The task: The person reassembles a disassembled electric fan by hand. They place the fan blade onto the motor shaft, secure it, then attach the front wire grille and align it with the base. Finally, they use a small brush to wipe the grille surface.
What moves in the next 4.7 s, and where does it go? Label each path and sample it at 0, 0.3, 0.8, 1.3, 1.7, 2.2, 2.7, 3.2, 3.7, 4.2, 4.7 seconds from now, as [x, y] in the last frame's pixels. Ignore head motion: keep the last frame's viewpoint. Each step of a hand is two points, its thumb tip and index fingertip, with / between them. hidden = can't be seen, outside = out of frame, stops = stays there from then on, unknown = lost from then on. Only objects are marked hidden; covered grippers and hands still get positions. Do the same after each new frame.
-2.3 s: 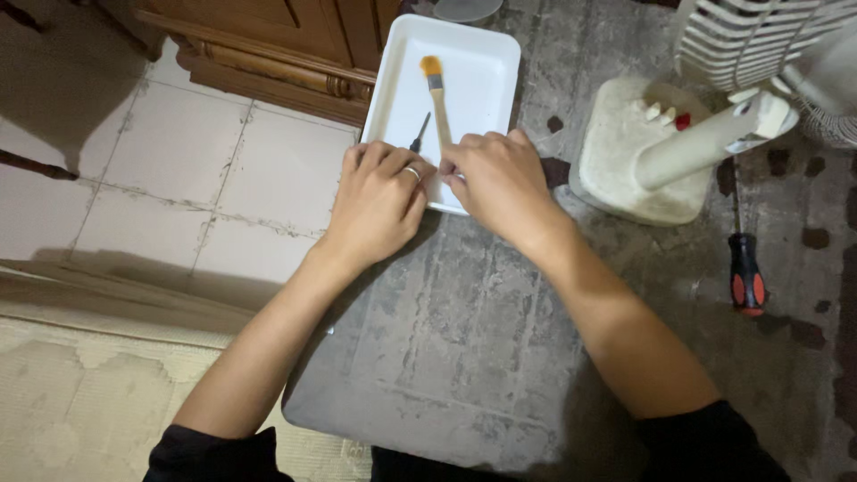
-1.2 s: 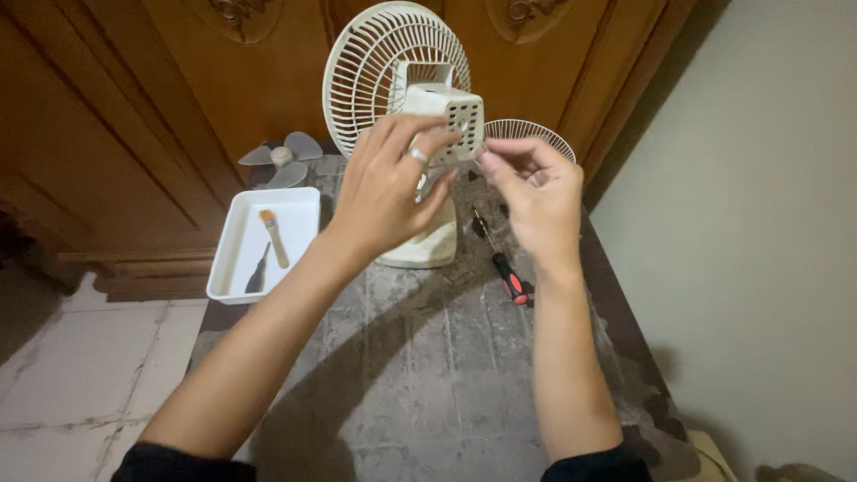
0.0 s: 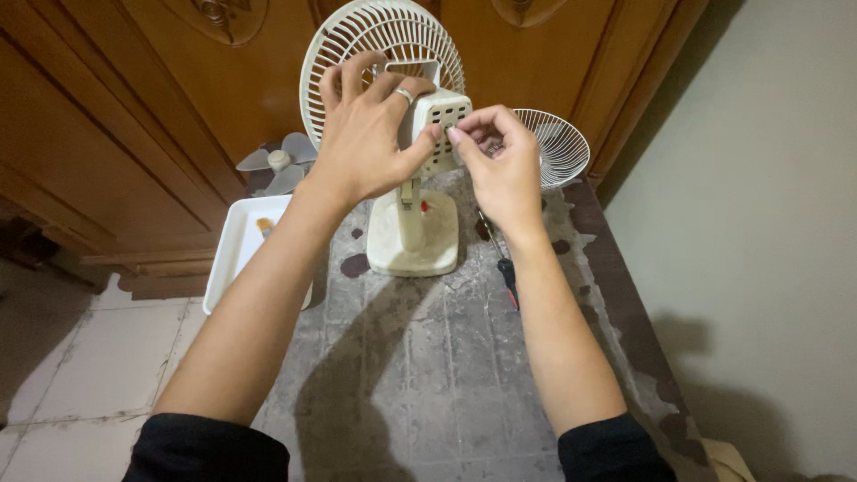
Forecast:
white electric table fan: [418, 134] [416, 134] [421, 134] [425, 196] [425, 196] [425, 196] [425, 196] [425, 196] [413, 195] stops
red and black screwdriver: [505, 268] [505, 268] [505, 268] [505, 268] [505, 268] [506, 277] [527, 272] [601, 210] [540, 190] stops
left hand: [437, 133]/[425, 88] [436, 134]/[422, 88] [440, 138]/[423, 84] [480, 235]/[490, 178] [503, 296]/[509, 264] [495, 305]/[508, 273] [510, 302]/[523, 262] [451, 171]/[443, 99] [436, 138]/[425, 86] [430, 139]/[426, 93] [429, 140]/[421, 90]
right hand: [451, 133]/[460, 132] [450, 130]/[482, 110] [453, 128]/[476, 110] [485, 213]/[500, 193] [520, 293]/[532, 271] [508, 298]/[519, 277] [523, 276]/[533, 266] [637, 226]/[643, 220] [564, 200]/[579, 197] [558, 195]/[574, 194] [543, 211]/[573, 192]

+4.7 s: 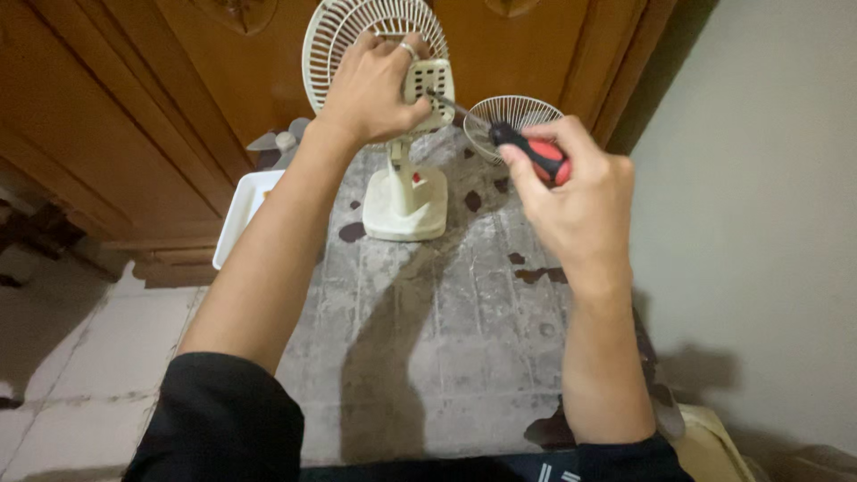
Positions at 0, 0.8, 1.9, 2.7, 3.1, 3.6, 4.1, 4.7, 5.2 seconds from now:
white electric table fan: [406, 137] [422, 118] [411, 122] [407, 120] [401, 118] [399, 118] [397, 120] [405, 106] [402, 105]
red and black screwdriver: [509, 137] [511, 121] [494, 106] [483, 99] [481, 98] [480, 101] [474, 108] [514, 99] [538, 95]
left hand: [421, 104]/[415, 60] [420, 103]/[422, 52] [424, 98]/[419, 53] [421, 97]/[417, 50] [421, 97]/[418, 52] [422, 91]/[416, 44] [420, 99]/[415, 49] [444, 124]/[424, 45] [450, 107]/[421, 46]
right hand: [508, 145]/[533, 129] [515, 147]/[547, 118] [506, 133]/[524, 101] [499, 129]/[524, 78] [490, 117]/[513, 106] [496, 136]/[519, 98] [488, 119]/[526, 117] [539, 113]/[564, 98] [575, 92]/[582, 103]

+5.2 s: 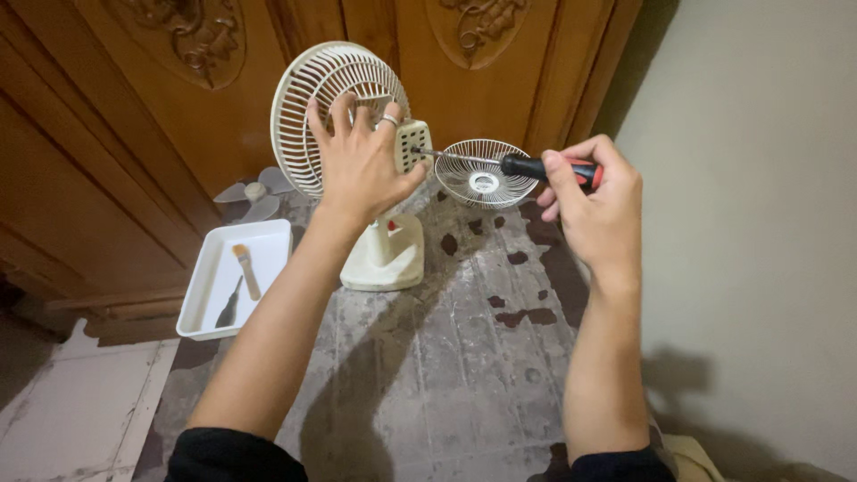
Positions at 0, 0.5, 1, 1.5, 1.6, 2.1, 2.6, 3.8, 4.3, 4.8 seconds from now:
red and black screwdriver: [517, 165] [516, 169] [518, 166] [512, 172] [514, 171] [515, 170] [508, 173] stops
right hand: [550, 154]/[557, 163] [545, 170]/[547, 171] [553, 176]/[557, 163] [541, 175]/[556, 170] [540, 181]/[569, 158] [547, 169]/[560, 173] [538, 194]/[560, 170] [535, 188]/[552, 176] [538, 198]/[567, 166] [529, 202]/[540, 174]

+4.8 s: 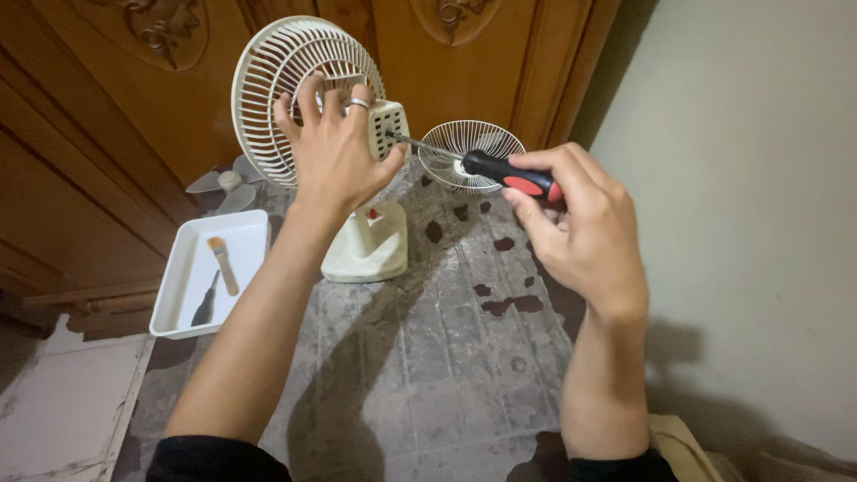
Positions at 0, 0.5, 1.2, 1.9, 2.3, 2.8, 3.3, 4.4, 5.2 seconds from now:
white electric table fan: [356, 158] [357, 155] [359, 159] [357, 158] [356, 155] [359, 157] [362, 157] [351, 182] [351, 182]
red and black screwdriver: [479, 163] [503, 170] [546, 199] [472, 170] [478, 168] [484, 164] [458, 172] [437, 213] [368, 202]
left hand: [398, 149]/[362, 100] [401, 146]/[365, 97] [400, 148]/[363, 97] [401, 146]/[366, 98] [401, 147]/[361, 94] [400, 150]/[363, 99] [401, 155]/[366, 102] [434, 258]/[433, 217] [434, 281]/[427, 246]
right hand: [508, 191]/[518, 161] [514, 172]/[527, 164] [506, 189]/[519, 161] [505, 185]/[523, 156] [508, 181]/[513, 158] [508, 181]/[515, 158] [516, 185]/[522, 161] [504, 219]/[505, 199] [438, 222]/[441, 199]

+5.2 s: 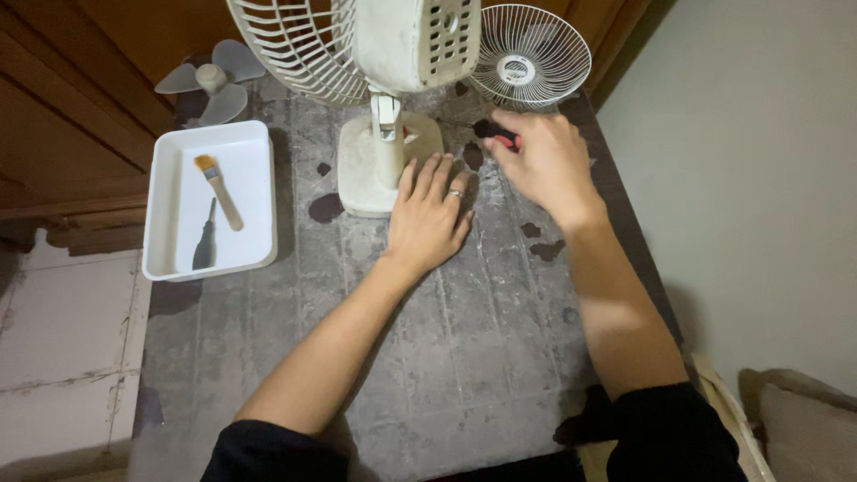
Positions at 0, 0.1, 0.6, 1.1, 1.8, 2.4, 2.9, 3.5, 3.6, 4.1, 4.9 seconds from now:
white electric table fan: [384, 83] [384, 83] [384, 83] [384, 83] [381, 90] [353, 72] [381, 88] [374, 77] [377, 76] [381, 77] [394, 79]
red and black screwdriver: [486, 130] [480, 130] [489, 172] [503, 175] [422, 210] stops
left hand: [470, 213]/[465, 171] [468, 213]/[463, 171] [469, 215]/[463, 169] [469, 211]/[463, 169] [419, 169]/[366, 141] [364, 151]/[331, 122] [382, 155]/[351, 121] stops
right hand: [487, 142]/[492, 110] [486, 146]/[488, 118] [499, 203]/[511, 184] [479, 190]/[494, 163] [419, 203]/[422, 149] [416, 180]/[427, 139] [483, 102]/[482, 67] [467, 102]/[459, 87] [475, 99]/[467, 84] [477, 102]/[466, 88] [441, 153]/[448, 131]

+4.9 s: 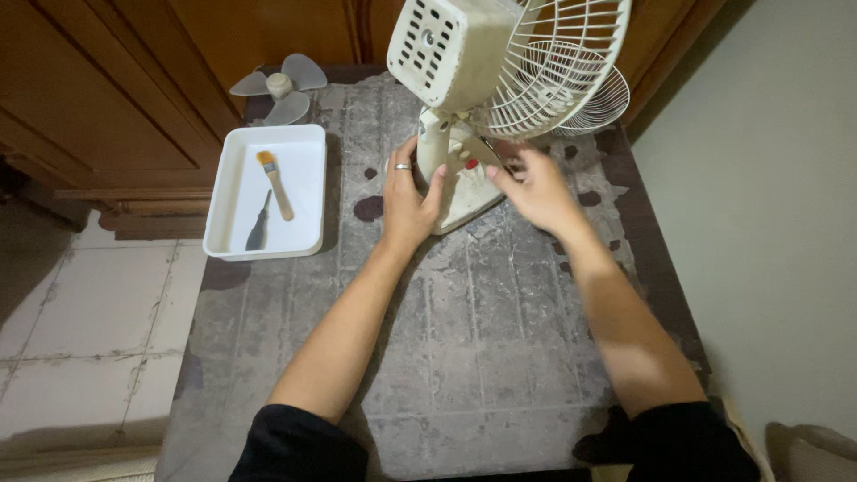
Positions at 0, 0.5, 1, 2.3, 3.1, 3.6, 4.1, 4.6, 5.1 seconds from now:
white electric table fan: [462, 100] [455, 93] [422, 87] [457, 95] [451, 88] [446, 81] stops
left hand: [442, 168]/[417, 136] [438, 161]/[403, 115] [419, 150]/[380, 116] [439, 188]/[423, 156] [418, 189]/[419, 158] [385, 212]/[381, 168] [285, 195]/[270, 149] [243, 130]/[227, 95] [267, 107]/[263, 91]
right hand: [490, 172]/[497, 154] [474, 188]/[490, 162] [456, 193]/[465, 180] [447, 210]/[456, 158] [433, 213]/[440, 160] [393, 203]/[397, 157] [279, 182]/[275, 142] [245, 122]/[246, 85] [271, 102]/[267, 71]

